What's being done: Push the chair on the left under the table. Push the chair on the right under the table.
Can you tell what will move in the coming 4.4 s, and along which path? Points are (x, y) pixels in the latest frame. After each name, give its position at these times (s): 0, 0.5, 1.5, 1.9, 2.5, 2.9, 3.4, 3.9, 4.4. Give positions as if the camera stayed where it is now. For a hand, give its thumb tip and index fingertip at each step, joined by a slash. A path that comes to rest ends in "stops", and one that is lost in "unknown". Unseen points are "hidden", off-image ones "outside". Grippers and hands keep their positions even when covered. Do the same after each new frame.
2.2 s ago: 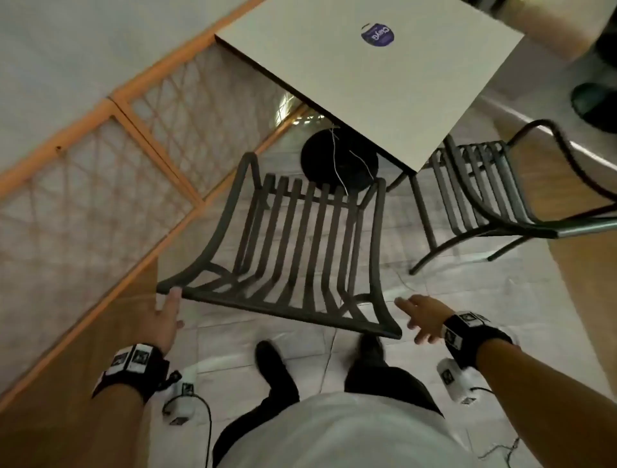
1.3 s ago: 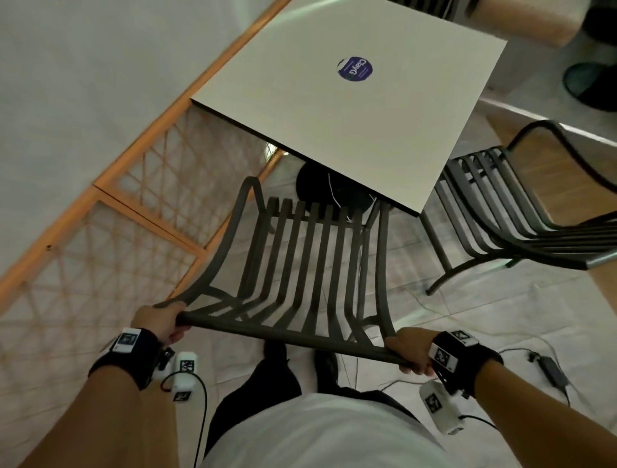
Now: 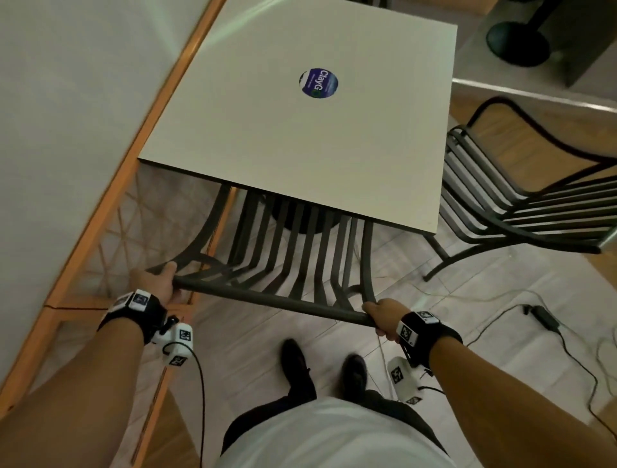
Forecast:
dark slatted armchair: (284, 256) (305, 269) stops
dark slatted armchair: (516, 198) (516, 198) (516, 198) (516, 198) (511, 193) (509, 201) (494, 200) (491, 191) (475, 188)

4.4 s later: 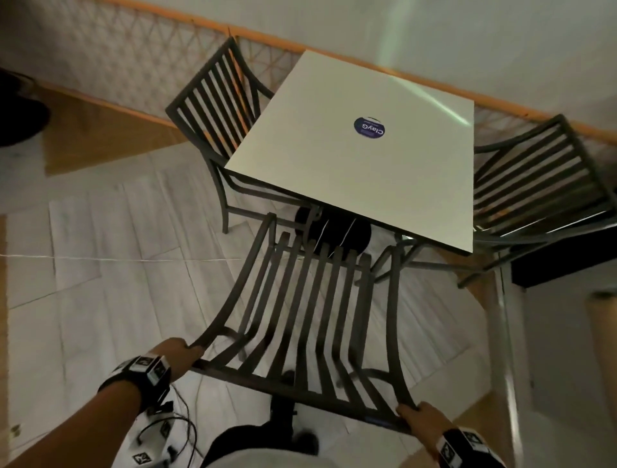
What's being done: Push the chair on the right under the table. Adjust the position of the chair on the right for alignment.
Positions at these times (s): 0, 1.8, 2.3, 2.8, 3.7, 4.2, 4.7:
dark slatted armchair: (304, 323) (384, 280) stops

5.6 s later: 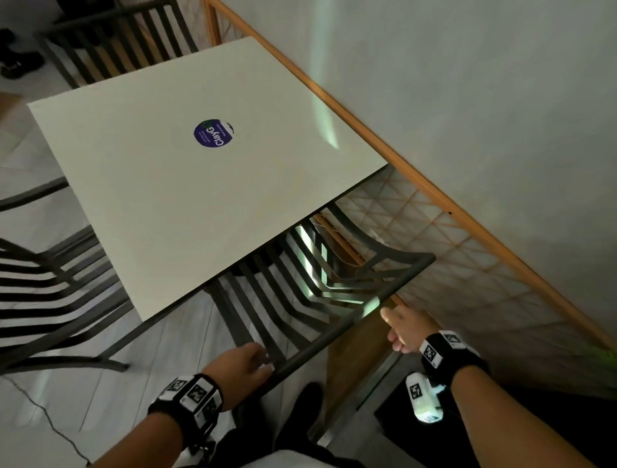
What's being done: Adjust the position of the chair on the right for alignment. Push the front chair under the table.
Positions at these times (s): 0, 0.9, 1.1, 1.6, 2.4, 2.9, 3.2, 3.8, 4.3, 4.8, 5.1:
dark slatted armchair: (53, 290) (53, 290) (53, 290) (53, 290) (53, 290) (53, 290) (53, 290) (53, 290) (53, 290) (53, 290) (26, 263)
dark slatted armchair: (308, 290) (308, 290) (315, 289) (330, 279) (323, 282) (308, 288) stops
left hand: (273, 367)/(272, 357) (257, 344)/(240, 355) (273, 359)/(256, 366) (310, 360)/(303, 359) (285, 351)/(281, 357) outside outside outside outside outside outside
right hand: (383, 310)/(389, 325) (436, 262)/(433, 270) (434, 254)/(424, 255) (436, 219)/(439, 232) (427, 222)/(428, 241) (403, 342)/(408, 350) (335, 410)/(343, 409) (31, 418)/(42, 422) outside outside outside

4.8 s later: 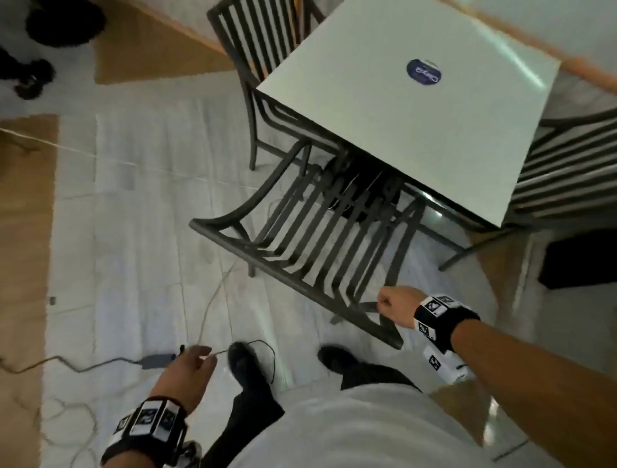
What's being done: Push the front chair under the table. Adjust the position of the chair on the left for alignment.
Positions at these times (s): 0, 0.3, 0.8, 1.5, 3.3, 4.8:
dark slatted armchair: (313, 246) (311, 238) (319, 238) (314, 242) (314, 222) (314, 222)
left hand: (213, 360)/(209, 356) (196, 235)/(179, 228) (218, 233)/(200, 212) (207, 222)/(205, 223) unknown
right hand: (379, 304)/(384, 309) (375, 312)/(390, 314) (388, 317)/(390, 336) (379, 337)/(384, 337) unknown

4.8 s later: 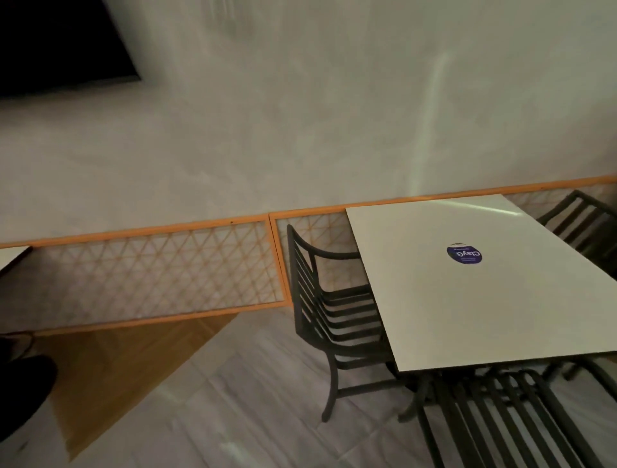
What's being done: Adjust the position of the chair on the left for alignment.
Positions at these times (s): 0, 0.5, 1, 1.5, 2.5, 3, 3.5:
dark slatted armchair: (335, 314) (335, 314) (335, 314) (327, 292) (318, 295) (311, 290) (310, 288)

